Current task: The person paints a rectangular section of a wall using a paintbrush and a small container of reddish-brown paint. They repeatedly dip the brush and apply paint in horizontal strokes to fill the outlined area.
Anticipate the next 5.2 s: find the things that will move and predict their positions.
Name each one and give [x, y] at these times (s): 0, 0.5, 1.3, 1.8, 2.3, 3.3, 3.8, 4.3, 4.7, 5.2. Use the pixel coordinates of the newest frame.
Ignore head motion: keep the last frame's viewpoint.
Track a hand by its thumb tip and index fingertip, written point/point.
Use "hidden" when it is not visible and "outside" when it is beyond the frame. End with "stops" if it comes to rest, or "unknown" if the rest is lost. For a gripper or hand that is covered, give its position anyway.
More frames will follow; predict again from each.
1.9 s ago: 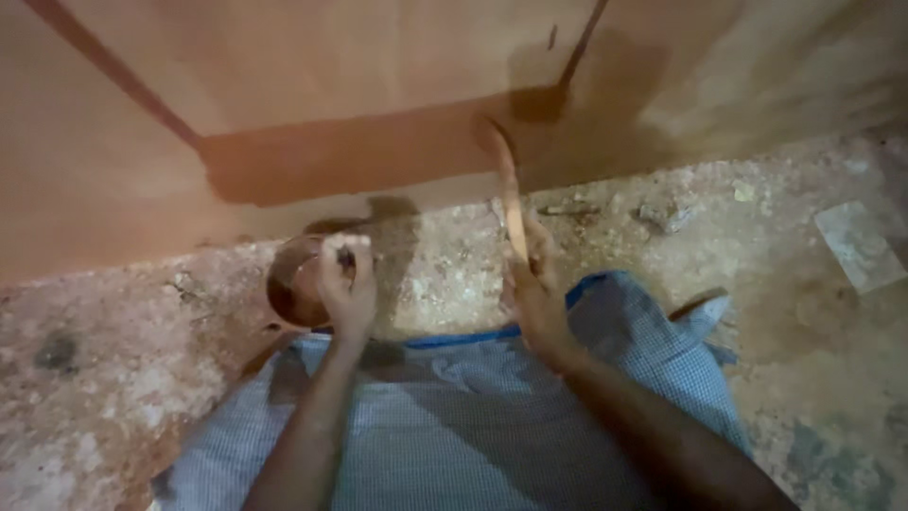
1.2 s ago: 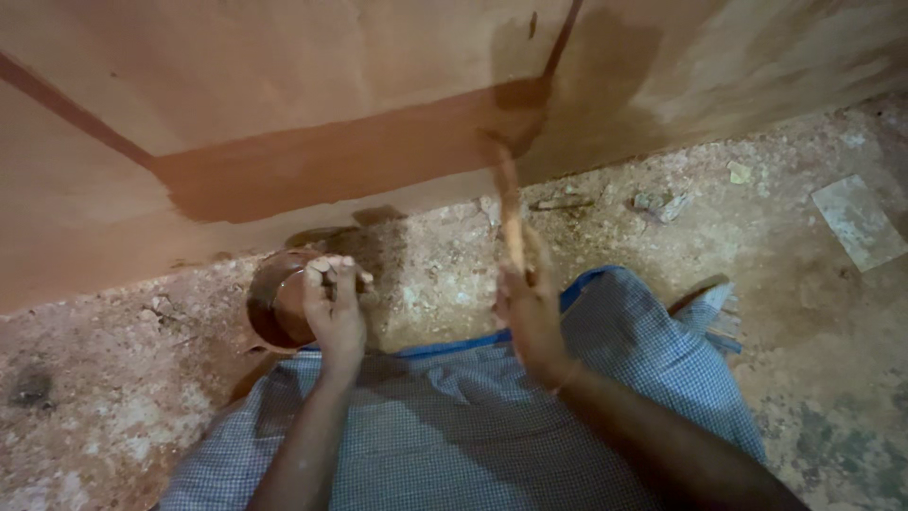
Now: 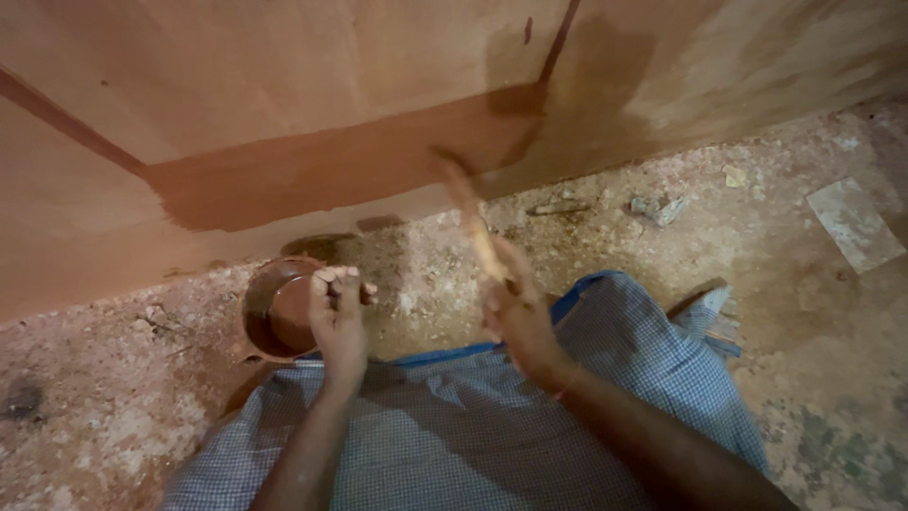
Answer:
wooden-handled paintbrush: [475, 227] [442, 240] [459, 225] [445, 231] [523, 204] [471, 238] [440, 243] [318, 284] [295, 260] [366, 260]
left hand: [352, 273]/[353, 282] [354, 274]/[357, 276] [353, 274]/[354, 279] [355, 272]/[354, 283] [356, 275]/[354, 282] [356, 274]/[355, 283] [400, 291]/[410, 299] [359, 292]/[373, 282] [341, 308]/[318, 280] [388, 301]/[391, 298]
right hand: [491, 288]/[497, 247] [473, 298]/[468, 261] [482, 291]/[487, 246] [462, 291]/[464, 254] [512, 264]/[525, 232] [480, 293]/[483, 254] [451, 301]/[447, 278] [439, 326]/[447, 271] [621, 180]/[629, 172] [615, 197]/[612, 189]

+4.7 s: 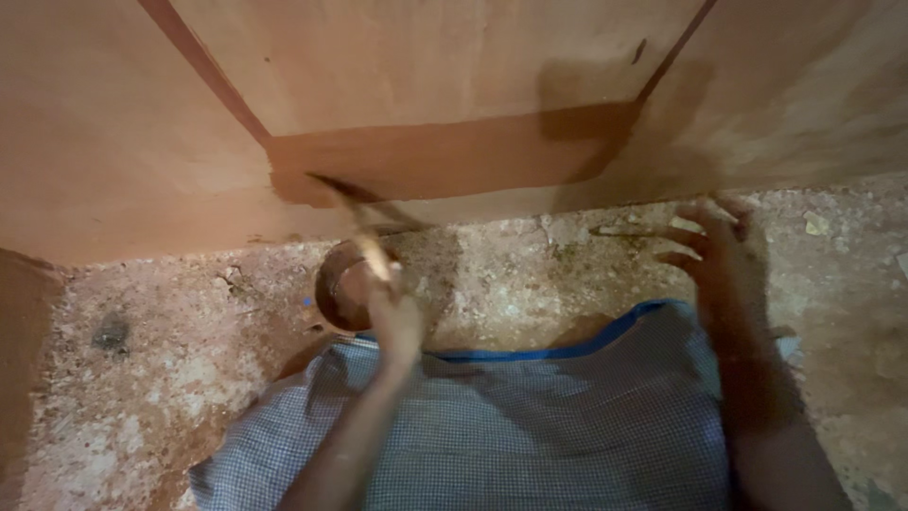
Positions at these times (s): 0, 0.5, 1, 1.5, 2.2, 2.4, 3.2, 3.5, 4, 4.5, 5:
wooden-handled paintbrush: [366, 241] [430, 251] [394, 247] [415, 248] [465, 254] [382, 248] [463, 257] [314, 256] [448, 249] [314, 251] [439, 243]
left hand: [402, 293]/[383, 264] [447, 293]/[448, 291] [422, 288]/[405, 269] [432, 285]/[398, 256] [457, 299]/[447, 286] [409, 294]/[376, 263] [463, 296]/[450, 262] [376, 302]/[316, 278] [450, 300]/[437, 279] [363, 281]/[313, 264] [441, 290]/[440, 282]
right hand: [707, 203]/[711, 197] [693, 219]/[687, 213] [628, 238]/[627, 224] [640, 231]/[634, 219] [593, 247]/[589, 225] [608, 241]/[601, 221] [605, 240]/[597, 226] [607, 240]/[601, 226] [604, 241]/[597, 226] stops

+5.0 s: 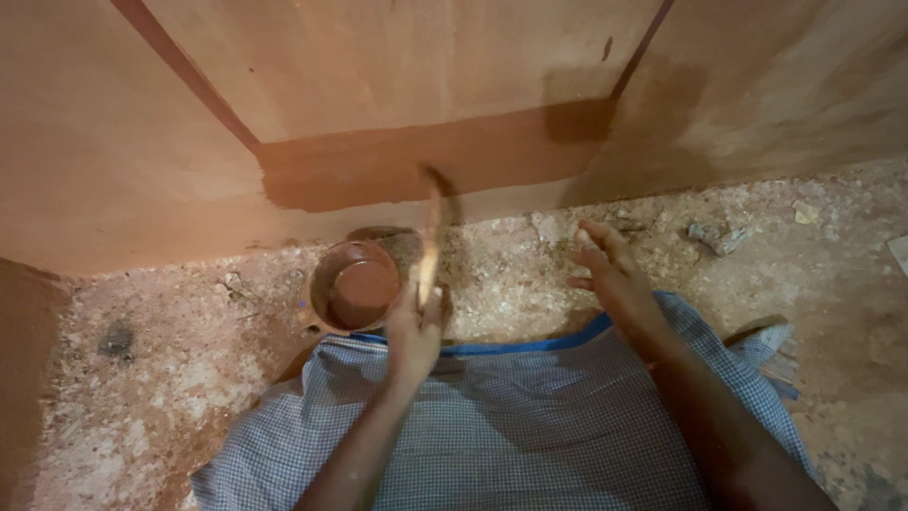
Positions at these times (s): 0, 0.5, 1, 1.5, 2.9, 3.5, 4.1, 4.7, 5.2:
wooden-handled paintbrush: [431, 244] [332, 249] [395, 239] [408, 239] [333, 247] [449, 235] [315, 251] [417, 239] [360, 246]
left hand: [435, 290]/[434, 283] [372, 278]/[324, 260] [413, 285]/[389, 261] [421, 293]/[397, 262] [378, 289]/[342, 271] [449, 295]/[444, 280] [365, 286]/[319, 271] [432, 308]/[409, 275] [400, 296]/[369, 277]

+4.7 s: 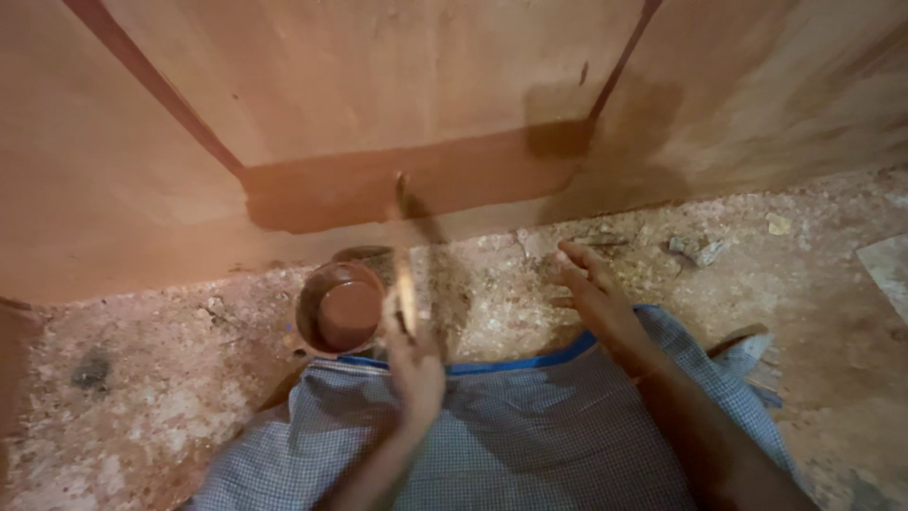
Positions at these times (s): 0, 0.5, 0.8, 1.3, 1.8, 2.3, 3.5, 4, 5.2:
wooden-handled paintbrush: [403, 260] [345, 269] [422, 263] [334, 268] [293, 279] [422, 264] [261, 283] [459, 263] [429, 264]
left hand: [420, 328]/[395, 296] [387, 318]/[355, 300] [434, 319]/[414, 291] [374, 317]/[342, 302] [337, 312]/[304, 301] [428, 322]/[416, 300] [313, 310]/[292, 308] [454, 320]/[443, 300] [434, 321]/[424, 297]

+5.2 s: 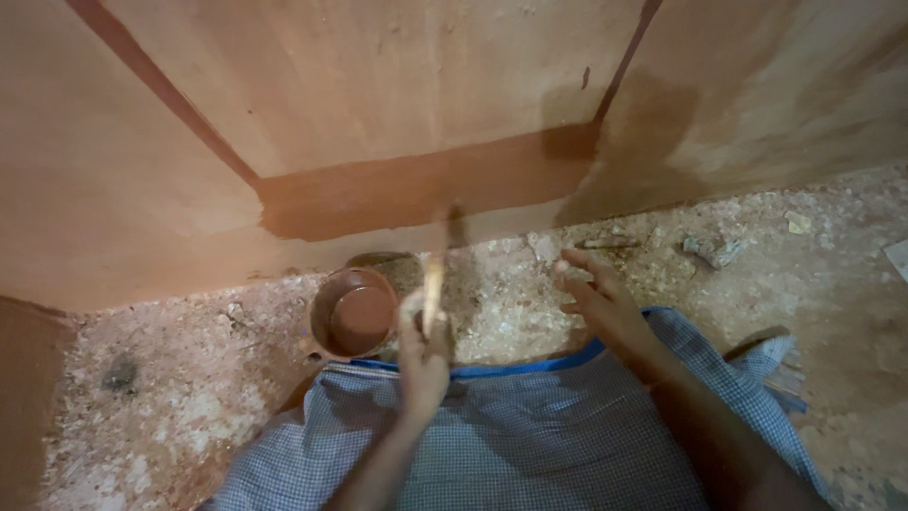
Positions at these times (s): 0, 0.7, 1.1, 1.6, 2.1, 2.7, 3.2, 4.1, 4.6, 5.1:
wooden-handled paintbrush: [436, 267] [346, 277] [488, 277] [237, 280] [429, 260] [269, 278] [420, 259] [494, 266] [490, 245] [372, 281]
left hand: [441, 323]/[431, 299] [380, 307]/[353, 293] [474, 325]/[467, 309] [305, 314]/[262, 315] [446, 322]/[431, 306] [322, 314]/[291, 306] [433, 314]/[421, 299] [422, 314]/[424, 304] [294, 282]/[302, 291] [277, 293]/[262, 295]
right hand: [567, 277]/[567, 251] [563, 272]/[563, 251] [566, 275]/[562, 253] [566, 275]/[564, 250] [568, 279]/[563, 252] [565, 278]/[561, 255] [561, 278]/[562, 255] [479, 305]/[468, 315] [490, 272]/[479, 274] [390, 325]/[396, 308]

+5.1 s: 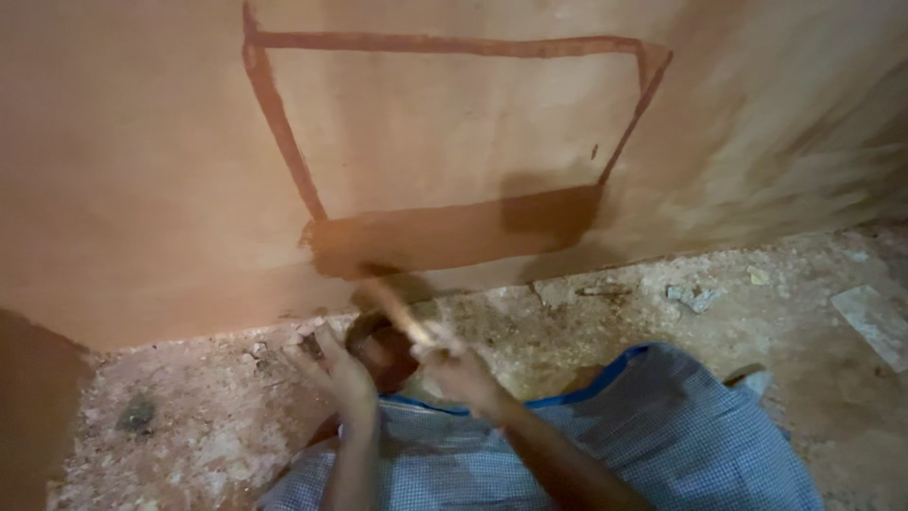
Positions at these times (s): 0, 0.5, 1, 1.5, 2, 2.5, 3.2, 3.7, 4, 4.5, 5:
wooden-handled paintbrush: [404, 318] [498, 307] [520, 293] [487, 297] [371, 288] [386, 278] [386, 284] [384, 280] [400, 279] [414, 278] [404, 289]
left hand: [321, 328]/[301, 332] [350, 327]/[314, 335] [365, 328]/[339, 326] [353, 331]/[328, 329] [315, 328]/[311, 323] [311, 329]/[305, 324] [309, 331]/[302, 328] [310, 328]/[311, 325] [314, 326]/[314, 327] [314, 328]/[303, 335] [305, 332]/[309, 329]
right hand: [422, 358]/[424, 344] [505, 341]/[506, 343] [527, 322]/[517, 328] [494, 336]/[495, 304] [396, 325]/[389, 295] [403, 322]/[405, 295] [395, 328]/[401, 298] [396, 326]/[399, 295] [407, 325]/[412, 294] [417, 321]/[423, 291] [394, 337]/[411, 298]

